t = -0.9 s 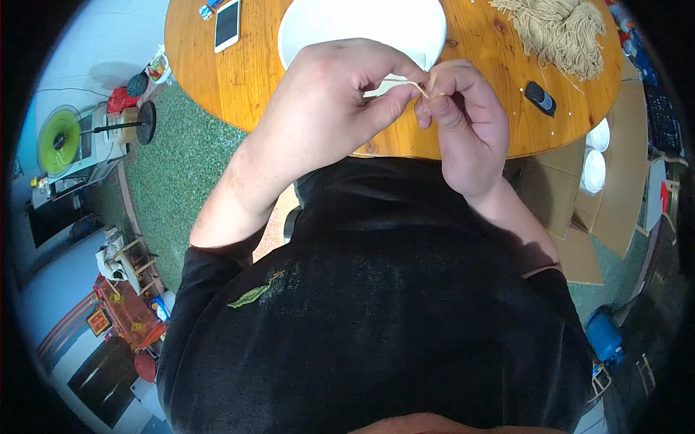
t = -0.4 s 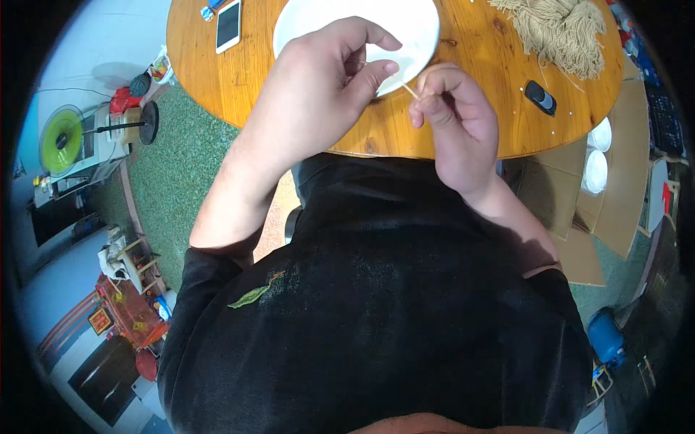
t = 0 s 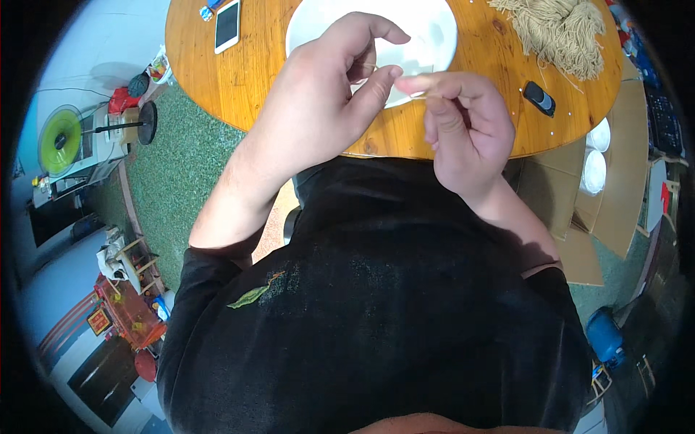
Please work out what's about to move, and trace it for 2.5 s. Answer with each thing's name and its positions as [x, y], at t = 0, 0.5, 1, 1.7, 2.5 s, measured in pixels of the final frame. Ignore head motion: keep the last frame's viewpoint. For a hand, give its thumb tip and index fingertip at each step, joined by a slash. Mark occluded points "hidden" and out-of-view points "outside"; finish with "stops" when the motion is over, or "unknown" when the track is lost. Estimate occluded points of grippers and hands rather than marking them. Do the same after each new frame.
beige string: [417, 95] [404, 79] [432, 76] [465, 74] [500, 75]
white bowl: [371, 35] [362, 51] [353, 58] [370, 71] [388, 68]
left hand: [391, 74]/[400, 42] [390, 81]/[414, 51] [453, 67]/[468, 51] [428, 104]/[444, 77] [453, 103]/[482, 86]
right hand: [433, 100]/[433, 97] [420, 74]/[411, 80] [433, 91]/[419, 89] [464, 96]/[451, 99] [506, 98]/[492, 88]

